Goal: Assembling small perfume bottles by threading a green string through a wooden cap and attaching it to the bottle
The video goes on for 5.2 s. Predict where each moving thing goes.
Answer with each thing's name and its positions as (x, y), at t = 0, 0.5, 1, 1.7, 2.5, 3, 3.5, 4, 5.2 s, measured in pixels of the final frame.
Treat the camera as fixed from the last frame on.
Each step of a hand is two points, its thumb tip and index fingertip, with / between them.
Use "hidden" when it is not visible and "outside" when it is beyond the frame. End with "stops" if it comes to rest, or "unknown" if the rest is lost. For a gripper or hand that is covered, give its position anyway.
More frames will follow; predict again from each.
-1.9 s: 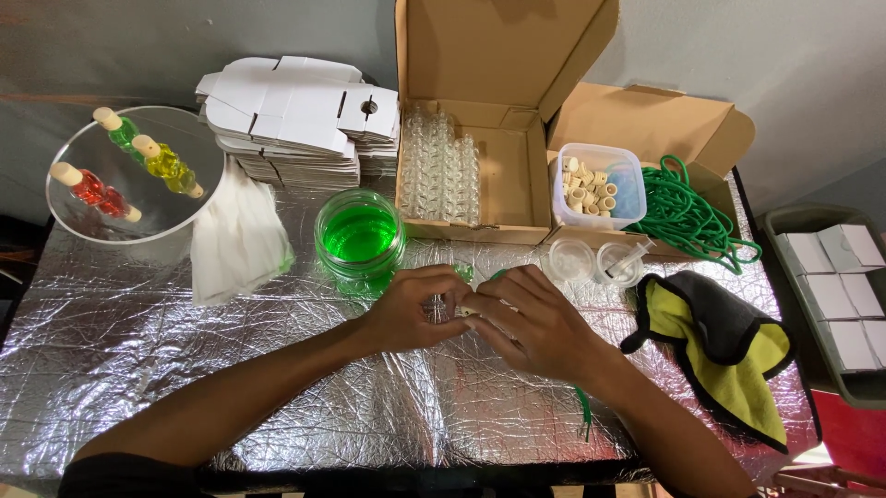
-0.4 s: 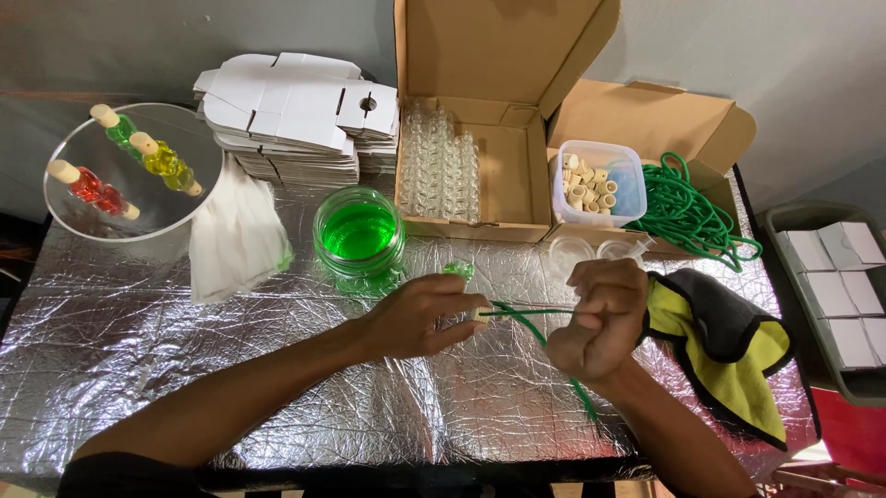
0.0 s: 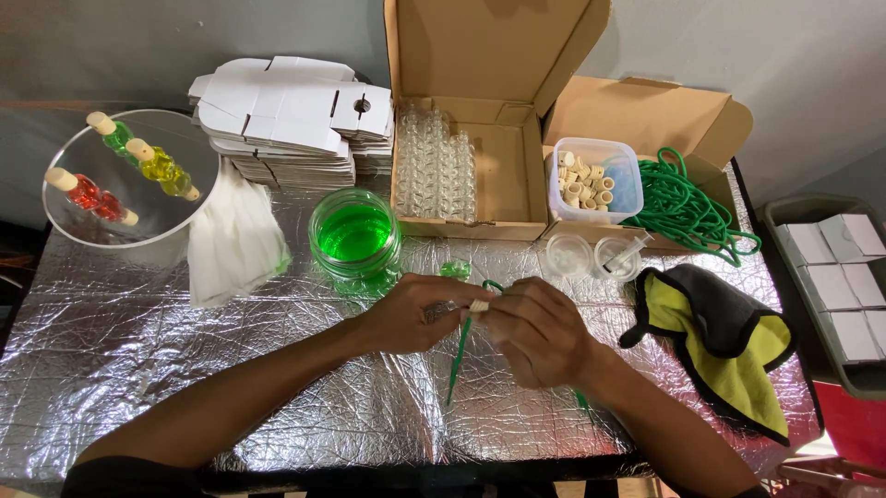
wooden bottle cap: (479, 306) (475, 309) (472, 310) (467, 312) (475, 319) (509, 294) (477, 298) (469, 289) (484, 289)
green string: (467, 325) (465, 353) (462, 361) (445, 340) (440, 345) (479, 303) (494, 302) (490, 300) (448, 335)
left hand: (464, 311)/(484, 306) (456, 313)/(476, 311) (467, 327)/(485, 292) (463, 310)/(466, 255) (468, 314)/(482, 284) (467, 310)/(478, 288) (474, 322)/(480, 279) (470, 305)/(477, 279) (468, 308)/(479, 306)
right hand: (493, 335)/(476, 323) (464, 322)/(465, 297) (457, 324)/(459, 318) (460, 321)/(457, 301) (464, 326)/(469, 314) (501, 300)/(495, 291) (471, 304)/(471, 286) (472, 298)/(461, 277) (482, 301)/(488, 286)

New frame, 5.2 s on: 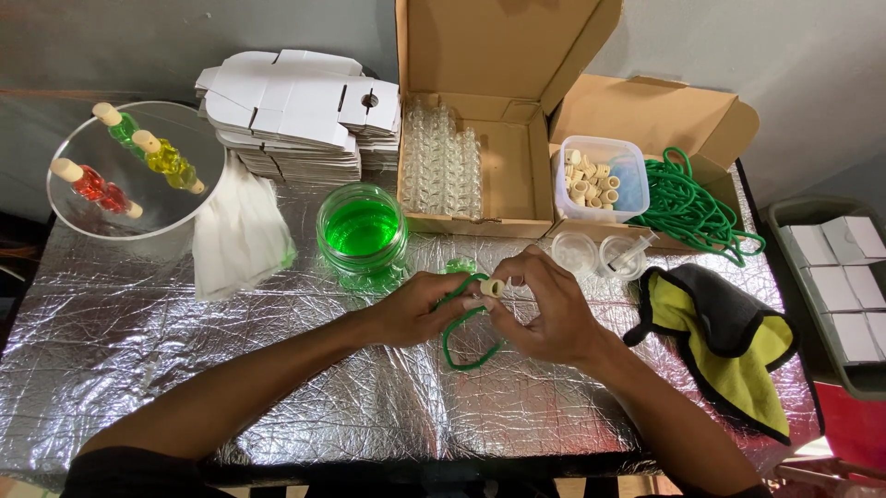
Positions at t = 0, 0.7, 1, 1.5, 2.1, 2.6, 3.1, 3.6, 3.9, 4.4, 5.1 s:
wooden bottle cap: (491, 286) (480, 298) (488, 286) (511, 277) (506, 309) (509, 290) (567, 256) (510, 287) (531, 273) (515, 282) (608, 237)
green string: (454, 332) (474, 352) (472, 348) (479, 349) (505, 344) (508, 340) (516, 295) (477, 279) (492, 293) (480, 302) (541, 264)
left hand: (475, 305)/(486, 304) (477, 328)/(461, 329) (478, 333)/(476, 332) (482, 335)/(486, 324) (463, 296)/(474, 285) (475, 329)/(469, 334) (483, 357)/(481, 354) (480, 360)/(486, 340) (479, 364)/(478, 361) (485, 349)/(493, 345) (474, 316)/(483, 347)
right hand: (489, 299)/(495, 283) (479, 307)/(486, 291) (487, 294)/(496, 278) (509, 285)/(517, 265) (505, 312)/(491, 306) (509, 296)/(501, 278) (577, 265)/(555, 241) (507, 301)/(516, 276) (526, 286)/(533, 260) (511, 293)/(516, 265) (620, 250)/(608, 226)

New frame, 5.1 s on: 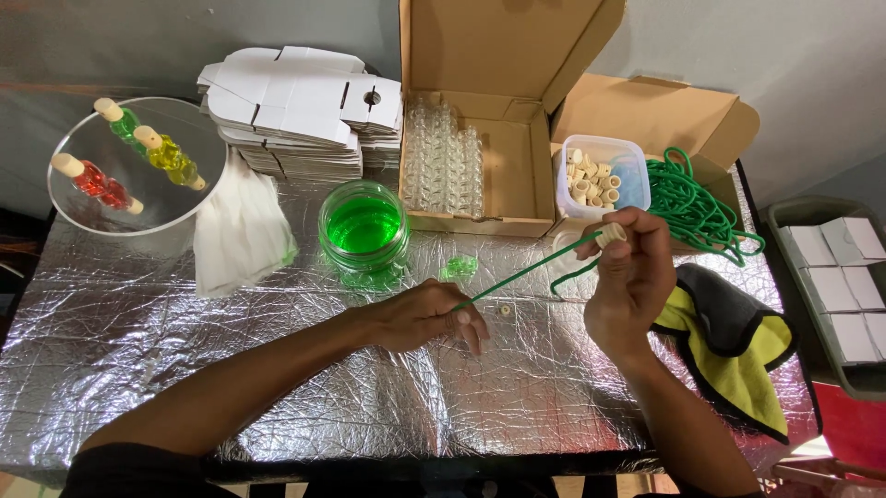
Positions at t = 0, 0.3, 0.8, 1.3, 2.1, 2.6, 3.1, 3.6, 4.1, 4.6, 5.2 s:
wooden bottle cap: (611, 235) (631, 225) (523, 302) (516, 275) (505, 285) (475, 311) (520, 266) (626, 239) (588, 242) (620, 237) (636, 237)
green string: (543, 261) (550, 259) (484, 292) (486, 283) (487, 302) (477, 340) (474, 296) (534, 269) (523, 276) (538, 276) (539, 278)
left hand: (476, 314)/(484, 345) (476, 320)/(485, 348) (483, 358)/(504, 309) (486, 340)/(500, 303) (485, 335)/(475, 349) (479, 334)/(475, 344) (479, 314)/(466, 339) (468, 298)/(483, 300) (477, 317)/(457, 328) (472, 328)/(447, 333) (466, 330)/(446, 337)
right hand: (622, 248)/(610, 224) (638, 236)/(622, 213) (523, 313)/(526, 286) (511, 289)/(520, 265) (499, 296)/(507, 270) (471, 321)/(478, 300) (518, 276)/(521, 254) (616, 245)/(630, 229) (585, 247)/(593, 228) (620, 248)/(627, 225) (640, 244)/(642, 225)

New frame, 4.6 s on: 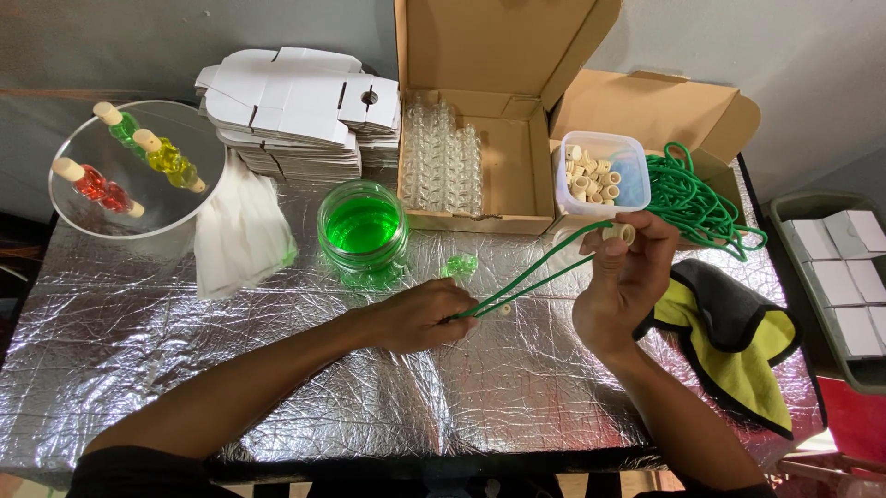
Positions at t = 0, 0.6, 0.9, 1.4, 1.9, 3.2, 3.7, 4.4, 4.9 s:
wooden bottle cap: (619, 234) (634, 234) (638, 222) (627, 222) (483, 322) (483, 307) (472, 305) (475, 301) (472, 310)
green string: (537, 274) (538, 276) (546, 267) (546, 264) (489, 335) (475, 334) (476, 342) (486, 323) (515, 320)
left hand: (472, 326)/(447, 332) (466, 329)/(446, 335) (465, 330)/(445, 336) (470, 325)/(450, 337) (468, 329)/(489, 286) (477, 325)/(485, 315) (472, 321)/(479, 310) (476, 317)/(466, 301) (470, 317)/(463, 311)
right hand: (618, 245)/(625, 222) (639, 241)/(640, 221) (650, 230)/(642, 211) (633, 232)/(633, 215) (474, 331)/(468, 312) (478, 319)/(474, 300) (468, 315)/(464, 296) (473, 308)/(463, 293) (473, 312)/(459, 300)

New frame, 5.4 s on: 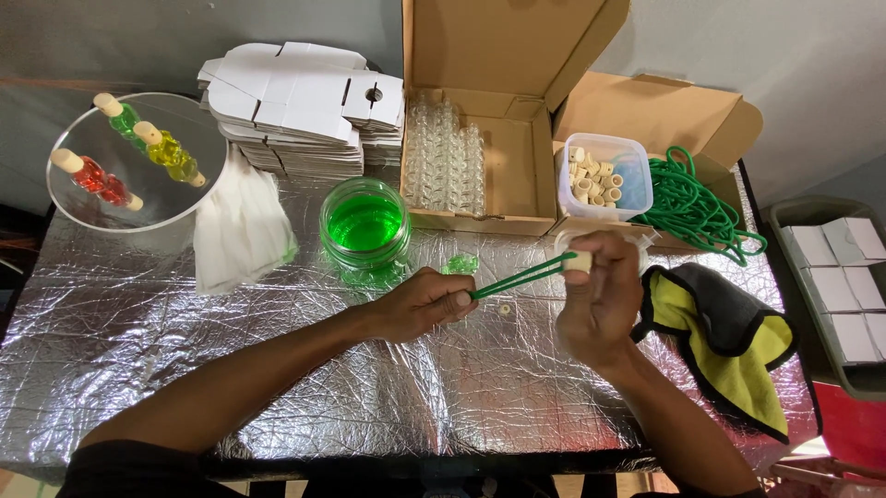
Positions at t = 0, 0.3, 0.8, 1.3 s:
wooden bottle cap: (579, 261) (715, 257) (508, 278) (499, 275)
green string: (523, 277) (595, 274) (486, 278) (476, 277)
left hand: (471, 293)/(464, 320) (473, 300)/(465, 321) (479, 331)/(477, 325) (464, 305)/(506, 303)
right hand: (580, 274)/(581, 247) (705, 260)/(713, 244) (498, 280)/(504, 261) (491, 286)/(499, 266)

